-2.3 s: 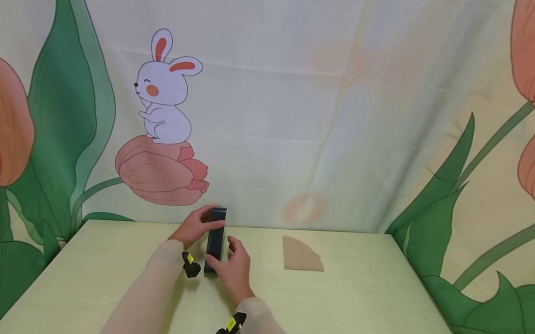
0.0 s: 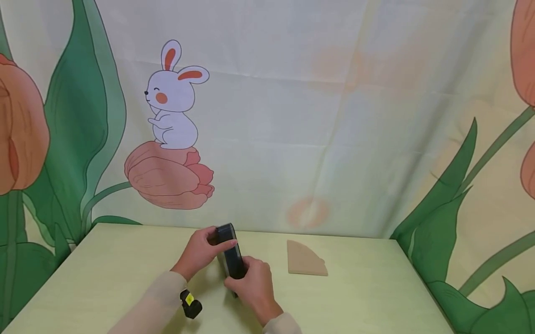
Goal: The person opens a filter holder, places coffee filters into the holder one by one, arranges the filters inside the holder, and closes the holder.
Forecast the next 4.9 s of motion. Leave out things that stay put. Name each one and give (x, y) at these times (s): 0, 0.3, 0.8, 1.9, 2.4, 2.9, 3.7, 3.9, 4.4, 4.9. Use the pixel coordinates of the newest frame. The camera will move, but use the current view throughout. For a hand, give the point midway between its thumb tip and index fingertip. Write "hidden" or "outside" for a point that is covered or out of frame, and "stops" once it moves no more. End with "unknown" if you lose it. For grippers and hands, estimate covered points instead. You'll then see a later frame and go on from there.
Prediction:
black filter holder with translucent hinged lid: (232, 256) (230, 266) (231, 280) (229, 294) (224, 292) (220, 291) (221, 291) (223, 291) (223, 293) (224, 296)
left hand: (231, 229) (228, 237) (228, 253) (222, 280) (218, 279) stops
right hand: (229, 260) (228, 267) (230, 277) (232, 288) (228, 285) (225, 286) (227, 286) (226, 284) (208, 266) (233, 258)

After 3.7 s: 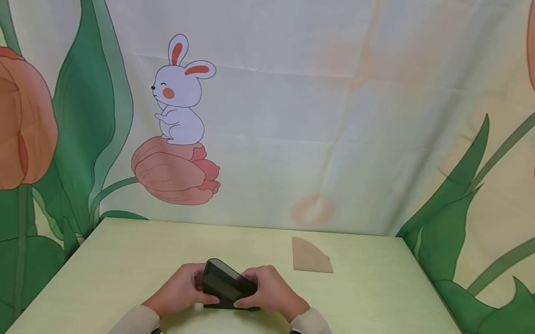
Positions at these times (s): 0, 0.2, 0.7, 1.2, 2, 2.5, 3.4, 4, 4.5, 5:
right hand: (233, 281) (232, 280) (214, 262) (239, 254) (269, 258) (279, 263) (289, 260) (298, 235) (300, 240) (299, 243)

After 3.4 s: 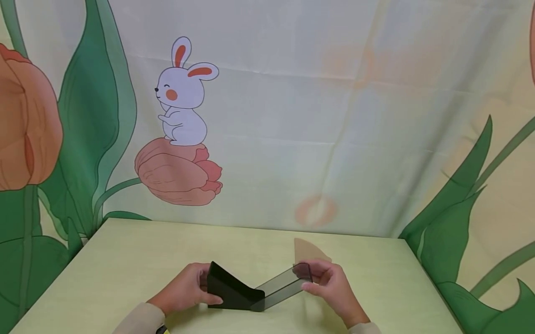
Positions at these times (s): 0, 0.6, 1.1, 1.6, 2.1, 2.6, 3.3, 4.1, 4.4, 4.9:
right hand: (291, 261) (300, 236) (302, 241) stops

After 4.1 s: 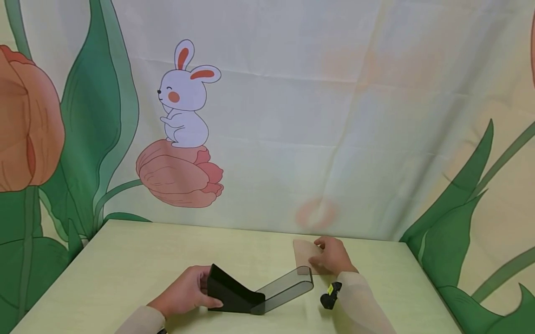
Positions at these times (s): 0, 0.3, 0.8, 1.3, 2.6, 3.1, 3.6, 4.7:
brown paper coffee filter: (307, 255) (307, 255) (308, 255) (310, 258) (314, 248) (308, 237) (293, 239) (256, 261)
right hand: (301, 243) (301, 243) (301, 244) (303, 244) (308, 233) (304, 227) (292, 229) (257, 246)

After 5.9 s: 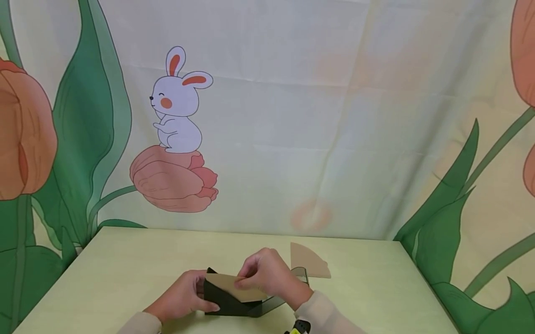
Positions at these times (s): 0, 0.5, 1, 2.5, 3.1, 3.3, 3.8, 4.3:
right hand: (234, 272) (233, 278) (232, 284) (233, 278) (264, 243) (277, 232) (291, 236) (296, 245)

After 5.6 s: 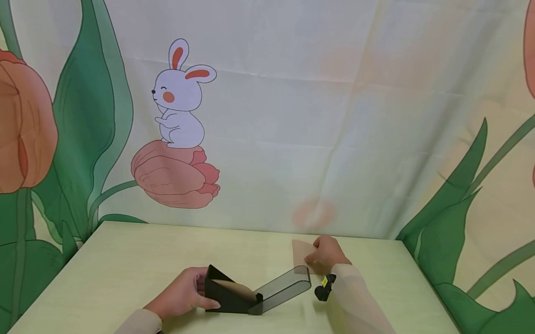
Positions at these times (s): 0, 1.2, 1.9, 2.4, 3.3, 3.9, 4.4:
brown paper coffee filter: (303, 255) (303, 253) (308, 251) (310, 246) (294, 245) (267, 255) (259, 263)
right hand: (300, 244) (298, 242) (303, 241) (305, 237) (288, 237) (265, 247) (255, 253)

